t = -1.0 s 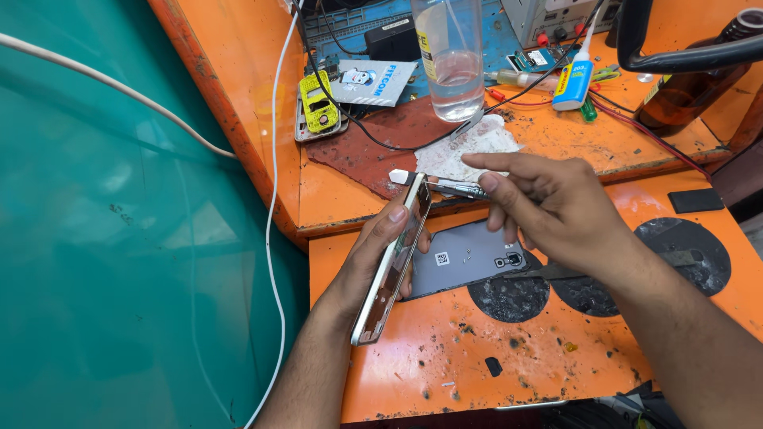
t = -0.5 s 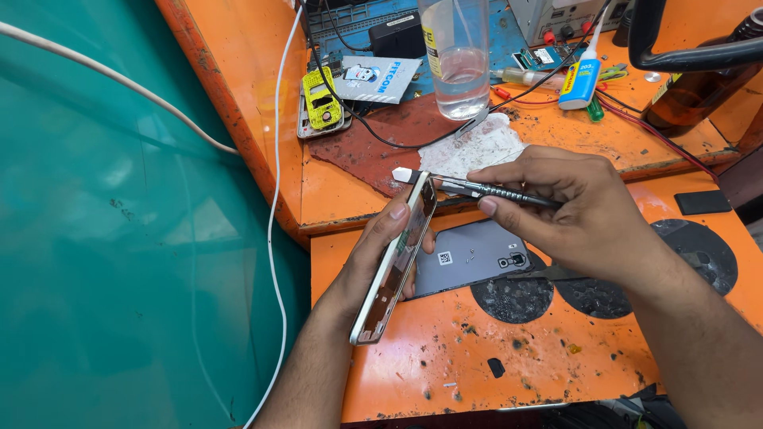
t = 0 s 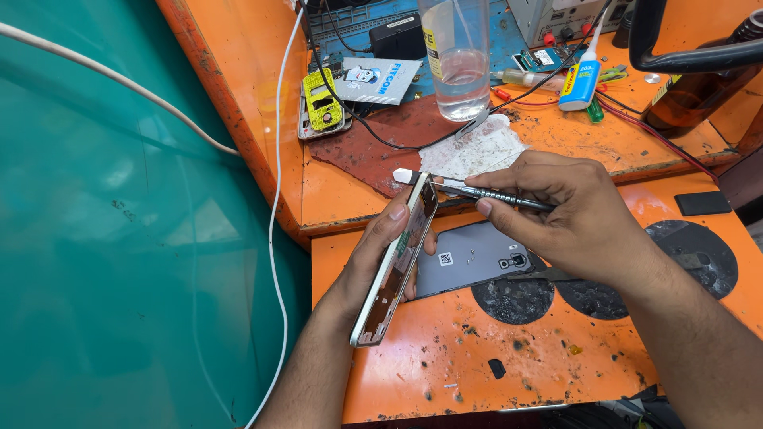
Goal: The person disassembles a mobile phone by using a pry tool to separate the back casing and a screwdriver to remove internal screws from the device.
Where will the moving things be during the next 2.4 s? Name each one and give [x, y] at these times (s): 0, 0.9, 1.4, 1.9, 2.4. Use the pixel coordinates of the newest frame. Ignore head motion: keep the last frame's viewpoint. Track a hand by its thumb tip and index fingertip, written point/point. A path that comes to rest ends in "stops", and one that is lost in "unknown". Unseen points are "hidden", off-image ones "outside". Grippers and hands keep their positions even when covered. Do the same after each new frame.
white-edged smartphone: [395, 261] [397, 261] [395, 261] [418, 277] [422, 282]
black precision screwdriver: [498, 197] [500, 198] [512, 189] [506, 188] [517, 187]
left hand: [401, 206]/[431, 183] [406, 208]/[432, 184] [403, 209]/[433, 183] [442, 242]/[444, 193] [451, 251]/[448, 198]
right hand: [485, 213]/[473, 185] [488, 201]/[471, 169] [494, 202]/[488, 174] [462, 217]/[484, 144] [474, 212]/[490, 149]

